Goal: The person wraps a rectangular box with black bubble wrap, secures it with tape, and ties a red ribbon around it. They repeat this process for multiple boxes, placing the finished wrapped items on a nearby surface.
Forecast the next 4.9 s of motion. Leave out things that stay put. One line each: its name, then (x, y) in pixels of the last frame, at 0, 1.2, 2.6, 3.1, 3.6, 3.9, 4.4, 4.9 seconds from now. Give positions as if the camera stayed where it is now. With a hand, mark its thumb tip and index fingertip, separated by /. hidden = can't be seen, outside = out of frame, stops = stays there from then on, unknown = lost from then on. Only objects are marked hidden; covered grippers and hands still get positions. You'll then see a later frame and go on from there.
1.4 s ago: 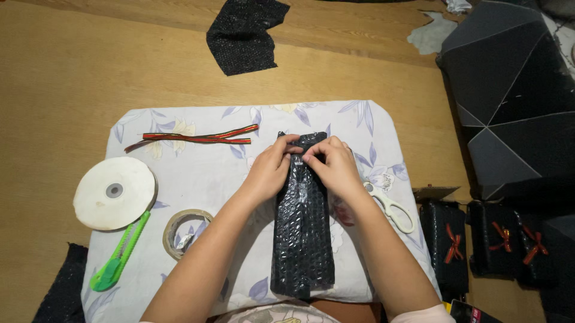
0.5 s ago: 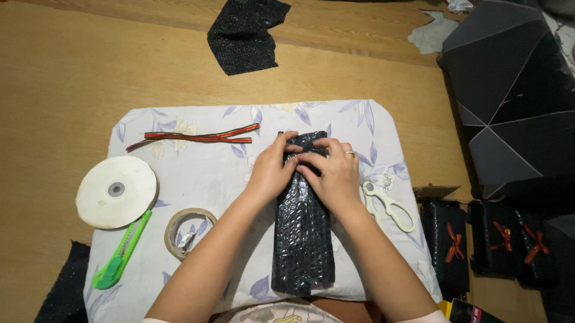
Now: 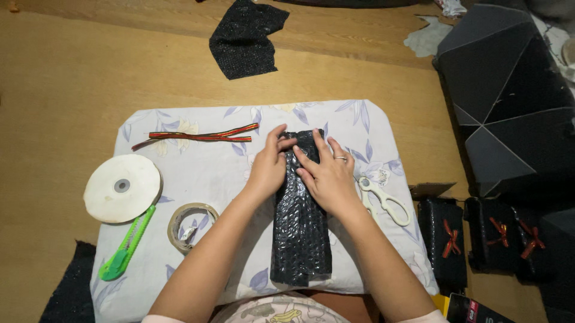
box wrapped in black bubble wrap: (301, 208) (291, 224) stops
roll of clear tape: (192, 228) (192, 227) (254, 271) (253, 273) (255, 281) (254, 290) (232, 263) (230, 265)
white-handled scissors: (377, 195) (369, 203) (293, 230) (284, 249) (293, 213) (292, 206) (325, 259) (317, 259)
left hand: (280, 152)/(283, 124) (219, 243)/(213, 207) (245, 276)/(255, 239) (248, 276)/(255, 238) (247, 290)/(265, 258) (244, 297)/(274, 261) (218, 279)/(245, 233) (219, 282)/(243, 235)
right hand: (299, 171)/(295, 150) (375, 230)/(391, 211) (281, 238)/(292, 225) (271, 248)/(285, 234) (278, 234)/(286, 221) (280, 229)/(292, 213) (334, 296)/(345, 248) (333, 295)/(335, 248)

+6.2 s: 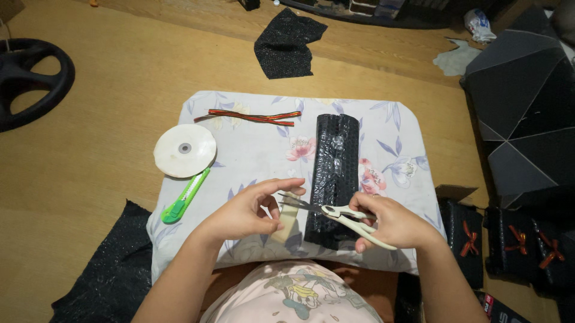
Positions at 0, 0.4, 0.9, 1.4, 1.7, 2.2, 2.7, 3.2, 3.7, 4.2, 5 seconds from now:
roll of clear tape: (286, 218) (285, 216) (255, 193) (225, 196) stops
white-handled scissors: (338, 214) (335, 211) (360, 202) (391, 172) (403, 181) stops
left hand: (275, 228)/(302, 182) (271, 226)/(300, 179) (256, 204)/(272, 158) (291, 209)/(303, 163) (310, 214)/(322, 168) (333, 204)/(330, 162) (348, 216)/(327, 205) (334, 211)/(324, 211) (334, 221)/(339, 198) (335, 215)/(333, 193) (333, 217)/(330, 194)
right hand: (353, 254)/(356, 215) (351, 248)/(358, 218) (363, 233)/(375, 202) (381, 195)/(389, 186) (346, 202)/(344, 194) (353, 194)/(355, 193) (363, 190)/(362, 191) (350, 194)/(350, 195) (357, 196)/(355, 193) (349, 202)/(349, 196) (342, 203)/(344, 201)

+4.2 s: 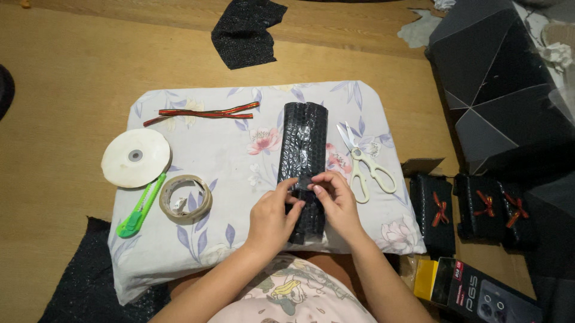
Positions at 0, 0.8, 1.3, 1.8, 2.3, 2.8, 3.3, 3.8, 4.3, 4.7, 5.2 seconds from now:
roll of clear tape: (185, 198) (185, 198) (185, 198) (185, 198) (185, 198) (185, 198) (185, 198) (185, 192) (188, 193) (259, 185) (269, 203)
white-handled scissors: (362, 161) (362, 161) (362, 161) (362, 161) (362, 161) (362, 161) (362, 162) (360, 172) (359, 177) (352, 190) (304, 168)
left hand: (301, 203)/(295, 181) (299, 205)/(293, 183) (299, 206)/(293, 183) (300, 216)/(304, 196) (299, 217)/(303, 206) (296, 216)/(297, 209) (305, 220)/(308, 198) (223, 227)/(205, 180) (209, 203)/(192, 168) (263, 210)/(243, 161) (277, 226)/(263, 176)
right hand: (316, 188)/(315, 182) (309, 189)/(311, 187) (304, 194)/(310, 187) (307, 194)/(309, 171) (303, 179)/(310, 166) (310, 203)/(315, 173) (358, 183)/(376, 170) (355, 194)/(376, 182) (363, 196)/(376, 188) (342, 194)/(345, 184) (289, 188)/(302, 175)

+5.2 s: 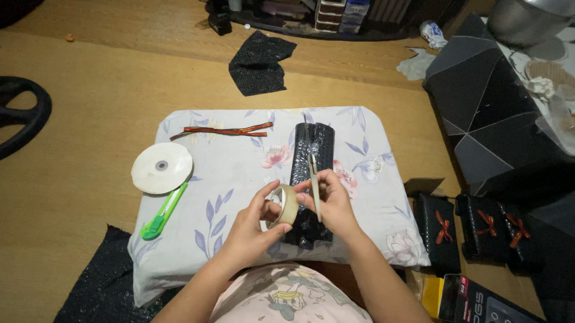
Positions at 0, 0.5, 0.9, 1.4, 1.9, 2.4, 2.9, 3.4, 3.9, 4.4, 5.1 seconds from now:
roll of clear tape: (281, 207) (278, 205) (263, 205) (252, 233) (246, 231) (249, 234) (246, 235) (234, 228) (247, 231) (231, 241) (204, 206)
white-handled scissors: (314, 175) (312, 171) (306, 169) (287, 165) (306, 211) (292, 210) (293, 209) (327, 203) (431, 243) stops
left hand: (288, 228)/(277, 182) (285, 221)/(264, 180) (273, 210)/(254, 176) (270, 225)/(278, 189) (255, 212)/(257, 176) (264, 219)/(271, 183) (264, 221)/(272, 185) (251, 212)/(258, 179) (266, 217)/(274, 185) (253, 225)/(258, 188) (268, 212)/(268, 194)
right hand: (299, 195)/(311, 184) (300, 186)/(312, 177) (295, 184)/(308, 174) (287, 180)/(298, 170) (325, 248)/(330, 216) (316, 245)/(321, 220) (319, 242)/(323, 223) (339, 233)/(349, 202) (322, 199)/(329, 179) (290, 181)/(292, 179) (345, 208)/(354, 181)

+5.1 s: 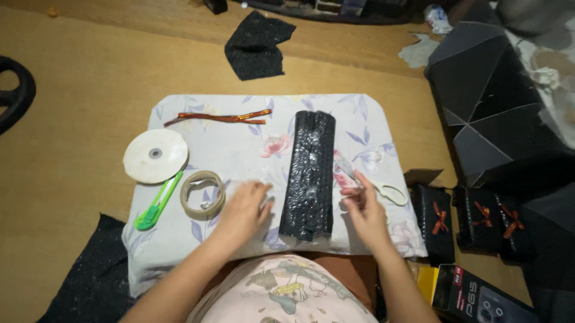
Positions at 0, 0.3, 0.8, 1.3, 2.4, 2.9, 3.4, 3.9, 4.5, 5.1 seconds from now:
box wrapped in black bubble wrap: (310, 174) (309, 179) (315, 180) (321, 181) (336, 174) (331, 163) (344, 166) (343, 155) (348, 164) (353, 171)
left hand: (269, 205)/(269, 186) (280, 210)/(280, 196) (282, 184)/(278, 176) (298, 205)/(298, 182) (307, 187)/(314, 175) (310, 178)/(292, 153) (315, 185)/(309, 155) (320, 167)/(303, 144) (314, 181)/(323, 163) (322, 186)/(326, 177)
right hand: (346, 201)/(356, 173) (332, 214)/(350, 187) (345, 191)/(381, 165) (346, 192)/(394, 175) (341, 192)/(391, 153) (347, 183)/(383, 151) (364, 182)/(357, 145) (376, 169)/(436, 146) (348, 186)/(401, 149) (350, 183)/(402, 154)

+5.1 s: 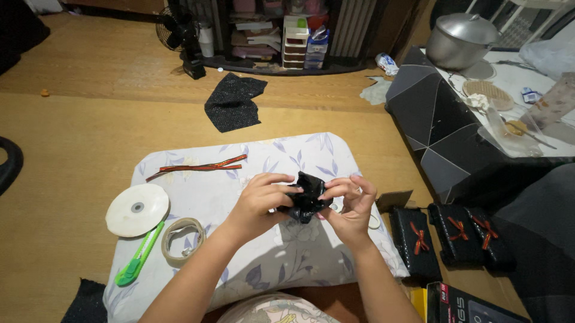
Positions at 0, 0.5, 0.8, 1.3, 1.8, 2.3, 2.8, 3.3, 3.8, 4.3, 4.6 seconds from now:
box wrapped in black bubble wrap: (305, 197) (307, 198) (307, 207) (302, 204) (301, 204) (297, 207) (295, 216) (294, 221) stops
left hand: (287, 215)/(287, 206) (286, 213)/(291, 203) (287, 219)/(286, 211) (285, 218)/(285, 204) (293, 208)/(277, 190) (285, 205)/(269, 186) (286, 228)/(266, 209) (285, 235)/(271, 223) stops
right hand: (314, 209)/(350, 178) (313, 213)/(343, 174) (311, 218)/(336, 179) (310, 217)/(342, 192) (310, 203)/(343, 180) (302, 209)/(323, 179) (302, 236)/(312, 205) (321, 241)/(322, 234) (305, 242)/(310, 234) (303, 248)/(308, 239) (303, 243)/(307, 234)

